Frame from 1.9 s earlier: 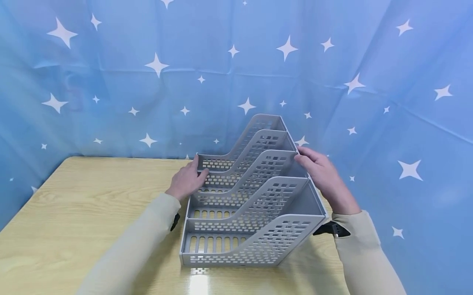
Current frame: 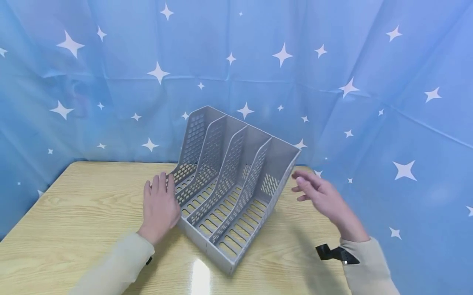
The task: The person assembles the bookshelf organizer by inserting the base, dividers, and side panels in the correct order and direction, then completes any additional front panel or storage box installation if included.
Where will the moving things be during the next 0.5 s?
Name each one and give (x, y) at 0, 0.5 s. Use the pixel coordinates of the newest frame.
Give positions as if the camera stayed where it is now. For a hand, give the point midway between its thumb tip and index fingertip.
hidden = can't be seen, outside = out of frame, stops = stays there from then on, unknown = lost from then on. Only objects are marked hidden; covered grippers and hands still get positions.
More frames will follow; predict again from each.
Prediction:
gray plastic file organizer: (228, 187) (213, 179)
left hand: (177, 186) (191, 202)
right hand: (300, 177) (269, 190)

